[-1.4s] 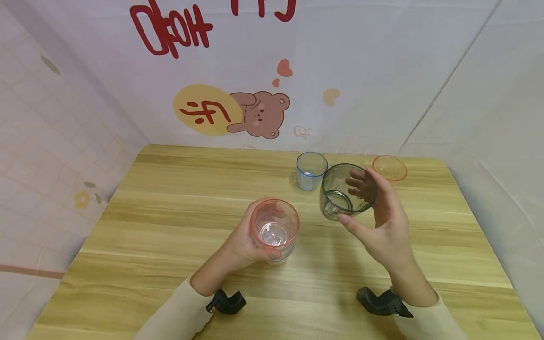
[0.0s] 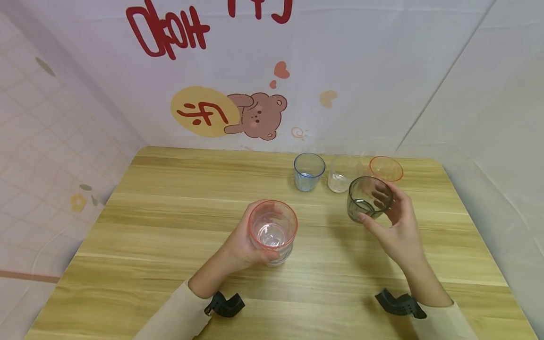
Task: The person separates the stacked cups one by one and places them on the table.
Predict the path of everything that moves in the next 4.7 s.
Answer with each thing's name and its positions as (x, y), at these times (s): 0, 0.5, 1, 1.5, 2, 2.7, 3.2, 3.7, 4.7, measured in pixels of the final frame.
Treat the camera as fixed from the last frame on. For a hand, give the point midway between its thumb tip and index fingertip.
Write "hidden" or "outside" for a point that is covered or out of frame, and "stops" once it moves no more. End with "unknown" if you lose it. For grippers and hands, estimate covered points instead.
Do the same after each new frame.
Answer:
dark gray translucent cup: (368, 199) (375, 202) (379, 204) (383, 206) (385, 206) stops
right hand: (375, 201) (382, 202) (387, 204) (392, 205) (395, 205) (410, 203) (410, 202) (390, 202) (356, 205)

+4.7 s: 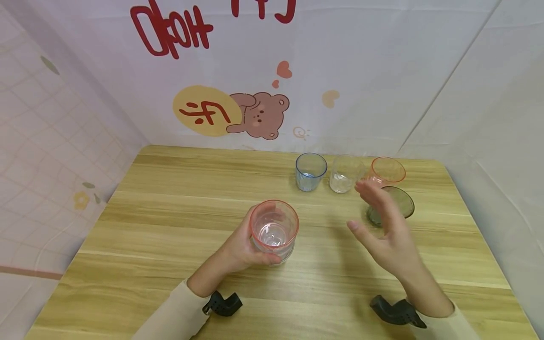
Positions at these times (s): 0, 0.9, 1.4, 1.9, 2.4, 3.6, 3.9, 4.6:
right hand: (358, 205) (329, 207) (320, 211) (309, 215) (300, 219) (279, 226) stops

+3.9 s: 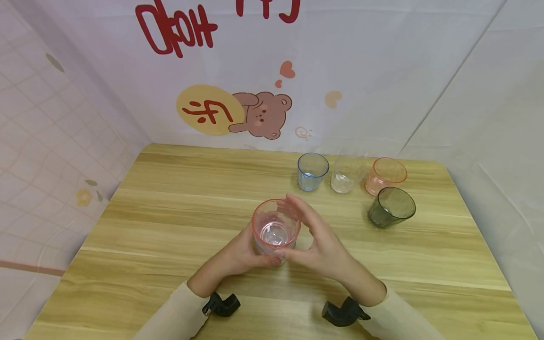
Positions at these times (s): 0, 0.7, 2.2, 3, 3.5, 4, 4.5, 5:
pink translucent cup: (276, 227) (276, 226) (316, 206) (338, 201) (345, 202) (348, 203) stops
right hand: (282, 225) (280, 227) (321, 205) (343, 203) (350, 202) (353, 202) (357, 202) (358, 204)

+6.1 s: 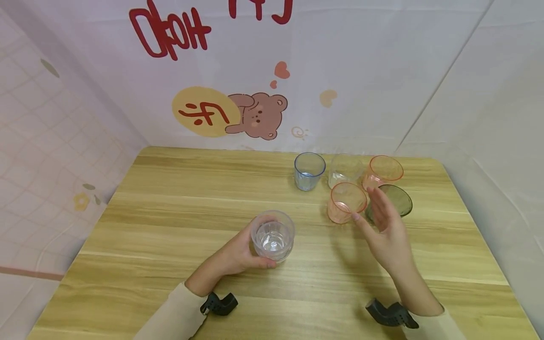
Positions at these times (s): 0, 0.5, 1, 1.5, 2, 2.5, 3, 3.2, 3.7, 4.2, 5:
right hand: (364, 201) (363, 204) (359, 205) (350, 204) (339, 206) (325, 209) (305, 216) (300, 218) (290, 226) (282, 231) (277, 232)

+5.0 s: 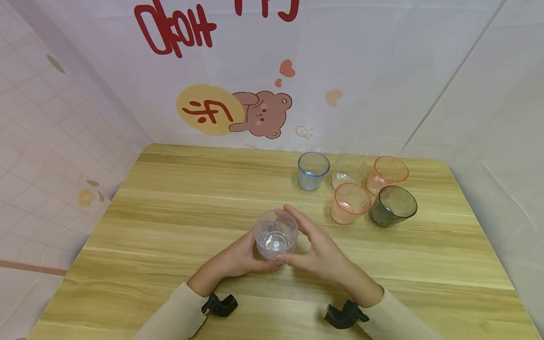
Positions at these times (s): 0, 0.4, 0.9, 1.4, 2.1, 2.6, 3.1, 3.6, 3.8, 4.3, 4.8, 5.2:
clear plastic cup: (276, 234) (275, 234) (275, 234) (276, 231) (289, 218) (305, 206) (312, 200) (313, 197) (313, 197) (311, 199) (307, 202) (307, 203)
right hand: (281, 232) (279, 233) (279, 233) (280, 231) (295, 219) (311, 207) (319, 200) (318, 197) (317, 196) (316, 197) (312, 201) (311, 201)

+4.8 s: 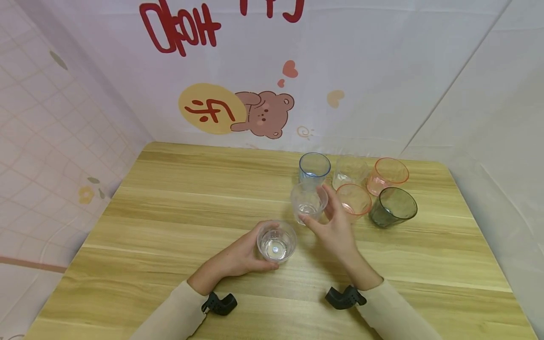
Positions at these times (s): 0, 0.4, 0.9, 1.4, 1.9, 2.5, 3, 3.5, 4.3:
clear plastic cup: (276, 243) (276, 243) (277, 242) (277, 242) (274, 237) (266, 216) (262, 204) (265, 201) (266, 201)
left hand: (280, 246) (280, 246) (280, 247) (280, 246) (277, 241) (268, 219) (265, 206) stops

